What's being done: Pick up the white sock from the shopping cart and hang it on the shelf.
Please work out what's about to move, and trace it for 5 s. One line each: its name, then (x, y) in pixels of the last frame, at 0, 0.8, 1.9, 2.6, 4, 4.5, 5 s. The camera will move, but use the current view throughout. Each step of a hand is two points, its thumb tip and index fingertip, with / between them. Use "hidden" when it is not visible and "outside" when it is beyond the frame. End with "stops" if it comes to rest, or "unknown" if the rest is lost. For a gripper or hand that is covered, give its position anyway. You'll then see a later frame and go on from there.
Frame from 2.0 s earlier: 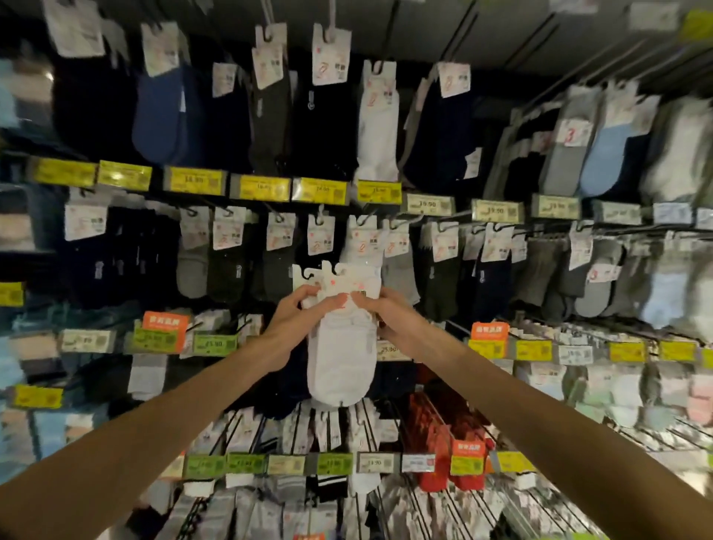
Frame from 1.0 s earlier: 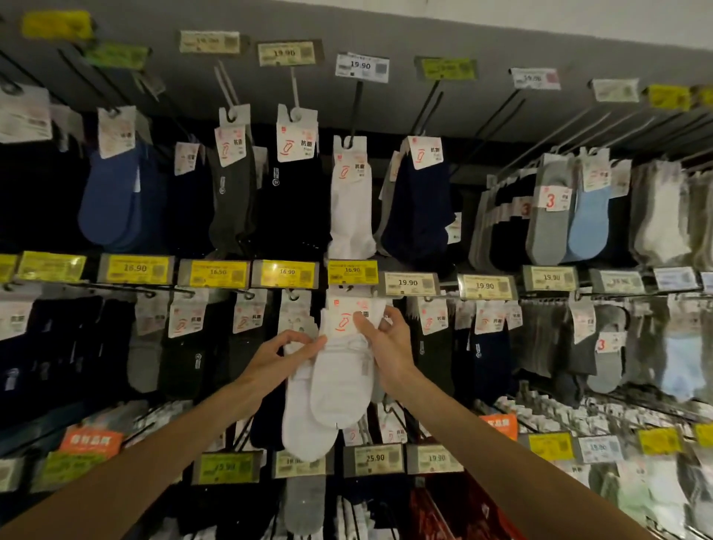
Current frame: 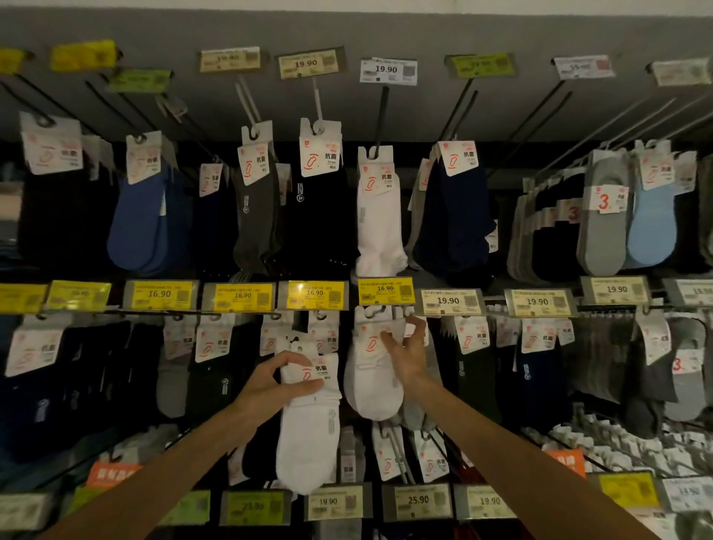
white sock pair: (309, 421) (315, 424) (370, 444) (376, 384) (375, 373) (377, 366) (377, 366)
navy sock pair: (263, 445) (268, 452) (310, 461) (306, 444) (316, 424) (298, 462) outside
left hand: (320, 386)/(312, 371) (323, 386)/(301, 342) (327, 392)/(316, 375) (330, 383)/(340, 370) (319, 392)/(295, 345) (301, 416)/(289, 377) outside/(269, 521)
right hand: (382, 335)/(403, 320) (379, 339)/(407, 331) (378, 391)/(391, 378) (388, 332)/(398, 320) (384, 327)/(397, 329) (368, 369)/(367, 361) outside

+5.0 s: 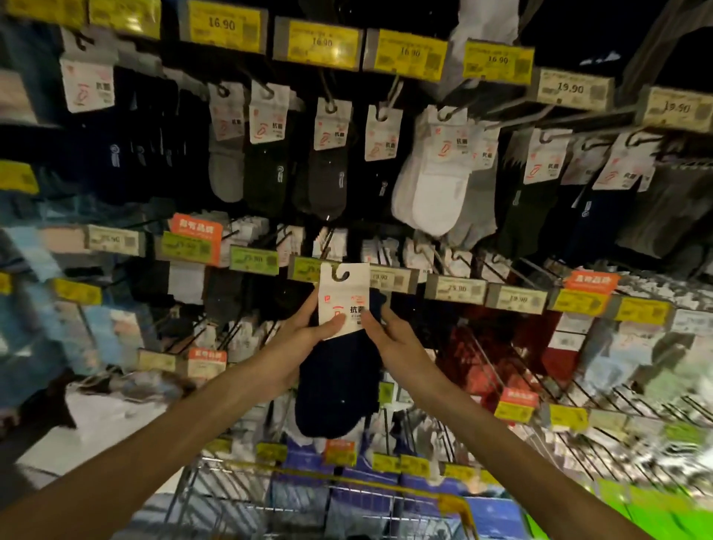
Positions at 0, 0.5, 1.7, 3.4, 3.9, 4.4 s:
navy sock pair: (339, 359) (313, 404) (287, 398) (210, 104) (278, 177) (327, 229)
left hand: (346, 315)/(336, 280) (319, 373)/(306, 318) (271, 416)/(291, 376) (136, 50)/(205, 43) unknown
right hand: (360, 312)/(360, 299) (337, 364)/(343, 350) (317, 341)/(312, 331) outside (289, 128)/(275, 69) (384, 130)/(356, 118)

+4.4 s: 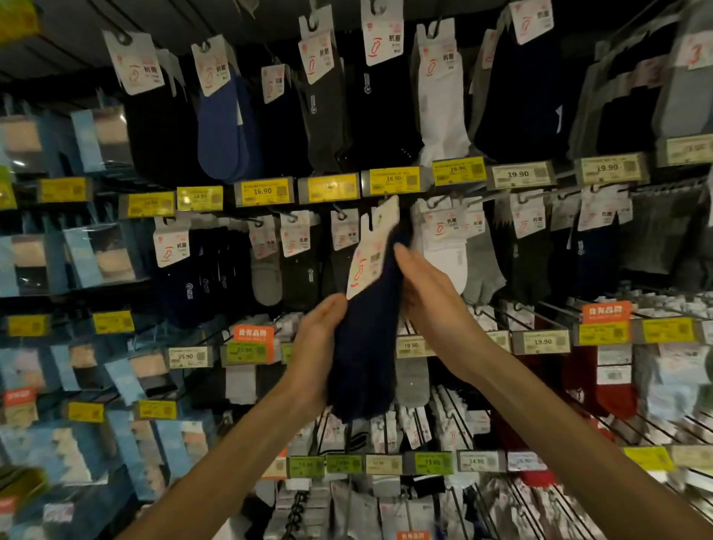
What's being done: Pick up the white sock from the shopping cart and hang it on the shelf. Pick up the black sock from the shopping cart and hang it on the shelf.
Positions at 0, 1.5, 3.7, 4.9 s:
navy sock pair: (368, 317) (507, 425) hidden hidden
left hand: (343, 302)/(362, 306) (501, 412)/(499, 406) (443, 417)/(452, 413) outside
right hand: (393, 251)/(373, 241) (509, 377)/(501, 381) (475, 397)/(461, 396) outside

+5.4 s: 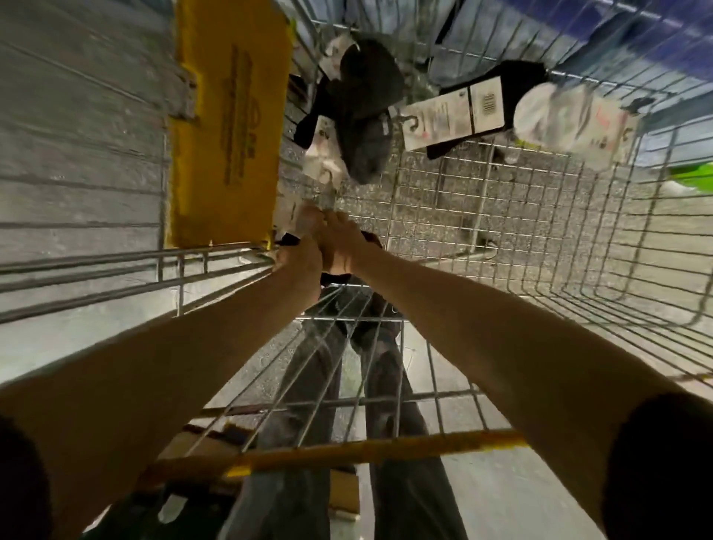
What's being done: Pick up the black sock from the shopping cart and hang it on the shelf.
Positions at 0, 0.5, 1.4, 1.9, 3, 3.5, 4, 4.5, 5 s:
black sock pair: (353, 237) (364, 234) (332, 223) (323, 225) (352, 228) (328, 213) (310, 191) hidden hidden
dark grey sock pair: (365, 106) (365, 106) (365, 89) (429, 176) (392, 193) (375, 216) (363, 219) (356, 236) (362, 232)
black sock pair: (320, 131) (320, 131) (320, 131) (320, 131) (320, 131) (320, 131) (320, 131) (320, 131) (353, 79)

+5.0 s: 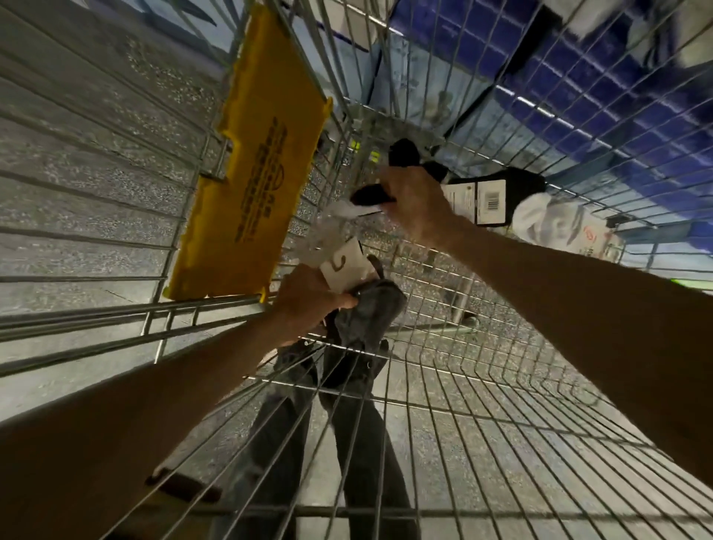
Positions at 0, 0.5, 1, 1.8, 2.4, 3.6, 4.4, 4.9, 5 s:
dark grey sock pair: (363, 303) (490, 145) hidden hidden hidden hidden hidden hidden hidden
left hand: (357, 305)/(344, 294) (481, 123)/(434, 95) unknown
right hand: (389, 194)/(382, 190) outside unknown

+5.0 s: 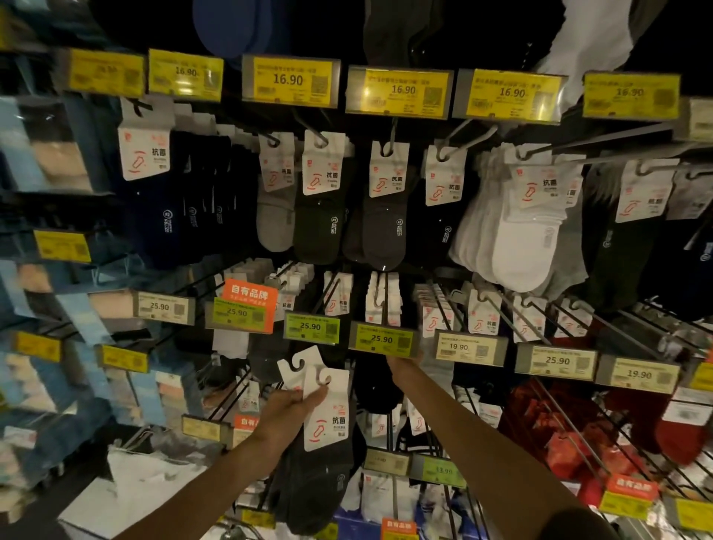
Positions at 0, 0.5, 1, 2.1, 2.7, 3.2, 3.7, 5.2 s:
black sock pair: (294, 376) (284, 385) (264, 404) (233, 458) (338, 438) (308, 249) (302, 231) (312, 251)
dark grey sock pair: (315, 454) (311, 469) (288, 495) (280, 513) (393, 474) (384, 277) (378, 253) (391, 218)
left hand: (323, 393)/(326, 396) (318, 398)/(322, 405) (299, 422)/(305, 429) (255, 466)/(268, 468) (371, 436)/(376, 433) (360, 238)/(355, 246) (348, 217)/(341, 225) (310, 237)/(324, 222)
right hand: (393, 343)/(392, 348) (362, 398)/(361, 407) (300, 458)/(324, 431) (304, 445)/(309, 431) (408, 410)/(418, 383) (398, 201)/(417, 183) (383, 174)/(401, 149) (392, 173)/(403, 181)

